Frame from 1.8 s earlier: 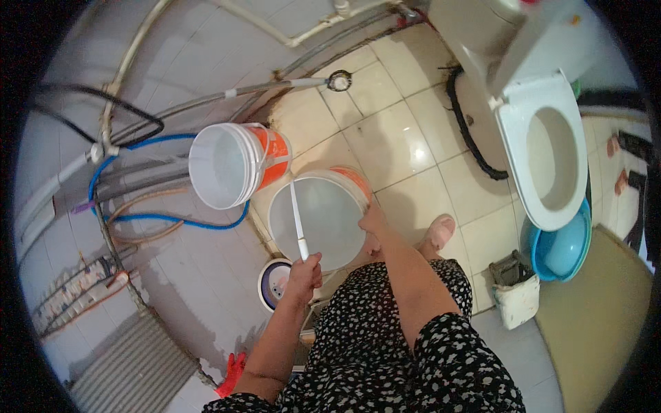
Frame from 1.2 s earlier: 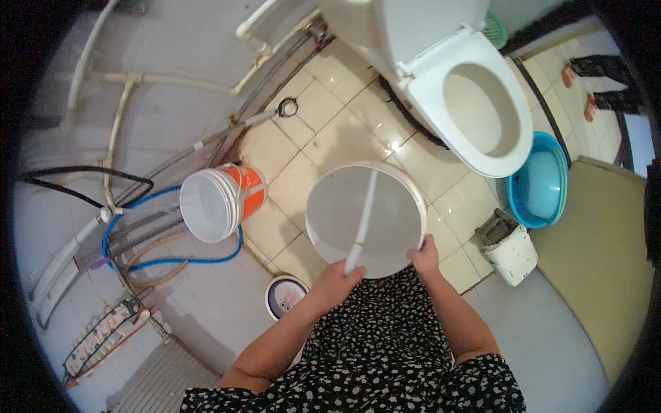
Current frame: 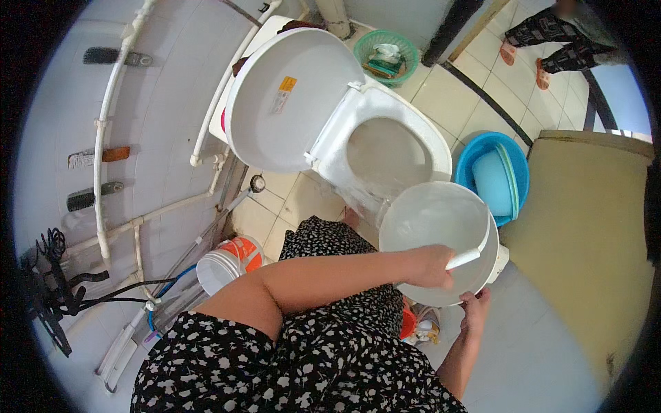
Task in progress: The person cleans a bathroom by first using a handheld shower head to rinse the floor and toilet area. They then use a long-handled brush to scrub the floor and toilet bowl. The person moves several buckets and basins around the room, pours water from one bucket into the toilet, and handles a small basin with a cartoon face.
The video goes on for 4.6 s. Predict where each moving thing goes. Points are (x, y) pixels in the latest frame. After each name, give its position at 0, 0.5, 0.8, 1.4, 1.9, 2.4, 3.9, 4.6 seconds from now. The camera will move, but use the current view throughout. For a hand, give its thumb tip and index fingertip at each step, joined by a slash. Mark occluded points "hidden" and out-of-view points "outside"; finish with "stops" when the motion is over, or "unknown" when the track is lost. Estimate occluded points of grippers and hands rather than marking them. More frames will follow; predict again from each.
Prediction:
large white and orange bucket: (438, 243) (432, 220) (428, 210) (422, 200) (418, 193) (434, 210) (422, 195) (435, 201)
left hand: (444, 282)/(440, 273) (438, 243)/(431, 235) (434, 221)/(427, 216) (432, 186)/(425, 185) (428, 170)/(422, 169) (470, 211)/(464, 210) (460, 166)/(451, 164) (438, 159)/(447, 146)
right hand: (467, 293)/(475, 285) (472, 272)/(482, 267) (474, 255)/(485, 254) (461, 227)/(476, 234) (448, 200)/(465, 210) (489, 239)/(492, 244) (470, 187)/(462, 185) (503, 195)/(508, 193)

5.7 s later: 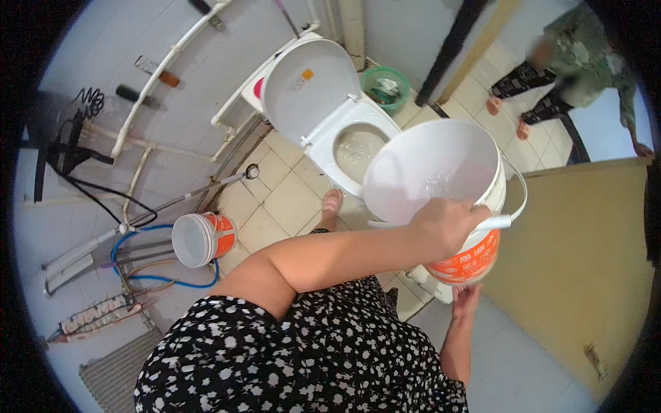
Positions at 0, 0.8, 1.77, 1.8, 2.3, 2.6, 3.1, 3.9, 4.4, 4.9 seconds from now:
large white and orange bucket: (439, 196) (427, 203) (398, 171) (393, 169) (281, 207) (262, 233) (248, 242) (249, 192) (258, 180) (265, 180)
left hand: (467, 229)/(477, 218) (404, 150)/(405, 144) (346, 132)/(339, 117) (337, 133)/(331, 119) (217, 247)/(215, 242) (247, 251)/(237, 249) (235, 247)/(228, 247) (250, 186)/(248, 182) (270, 187)/(266, 177) (236, 292)/(232, 289)
right hand: (481, 282)/(468, 277) (502, 278)/(488, 279) (490, 234)/(479, 239) (484, 230)/(474, 235) (382, 189)/(381, 180) (377, 204)/(365, 193) (271, 224)/(275, 213) (251, 170)/(265, 177) (265, 163)/(268, 169) (299, 154)/(300, 158)

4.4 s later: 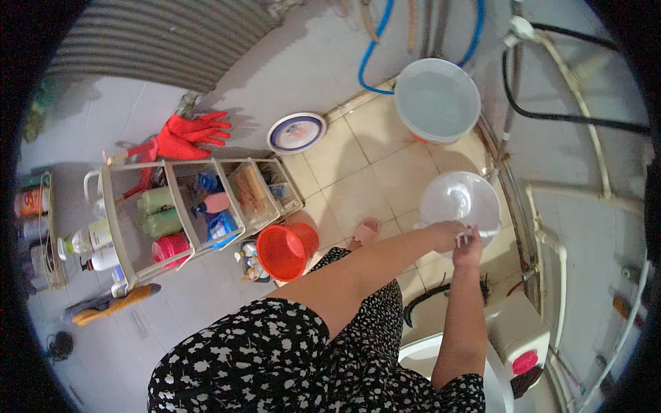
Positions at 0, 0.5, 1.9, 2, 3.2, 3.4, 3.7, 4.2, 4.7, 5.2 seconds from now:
large white and orange bucket: (460, 210) (457, 212) (455, 182) stops
white and purple basin with cartoon rabbit: (296, 133) (296, 133) (406, 227) (412, 241) (415, 324) (407, 354) (384, 393) (358, 398) (348, 391) (347, 394)
left hand: (451, 241)/(462, 232) (306, 148)/(310, 140) (351, 213)/(368, 197) (368, 232)/(388, 218) (407, 337)/(409, 333) (403, 367)/(404, 361) (392, 395)/(394, 386) (403, 399)/(404, 393) (403, 396)/(404, 391) (396, 399)/(408, 399)
right hand: (478, 229)/(470, 226) (477, 261)/(473, 261) (431, 302)/(432, 291) (429, 320)/(430, 307) (376, 394)/(386, 384) (367, 412)/(376, 405) outside outside outside outside

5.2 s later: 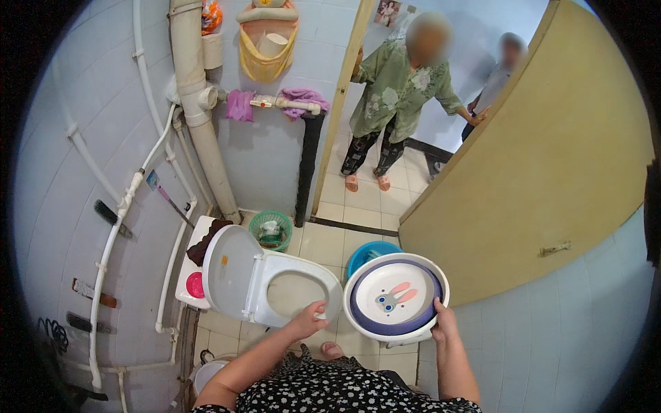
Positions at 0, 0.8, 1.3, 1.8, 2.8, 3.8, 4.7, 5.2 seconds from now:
white and purple basin with cartoon rabbit: (397, 297) (376, 312) (355, 309) (355, 307) (326, 329) (265, 368) (279, 374) outside
left hand: (327, 322)/(324, 302) (322, 325)/(327, 306) (300, 316)/(284, 302) (306, 318)/(294, 308) (271, 353)/(255, 336) (305, 405)/(292, 390) (280, 391)/(263, 390) outside
right hand: (437, 298)/(429, 297) (425, 311)/(413, 310) (400, 302)/(391, 302) (400, 294)/(387, 294) (378, 323)/(368, 315) (295, 341)/(291, 342) (324, 317)/(309, 315) (283, 387)/(273, 385)

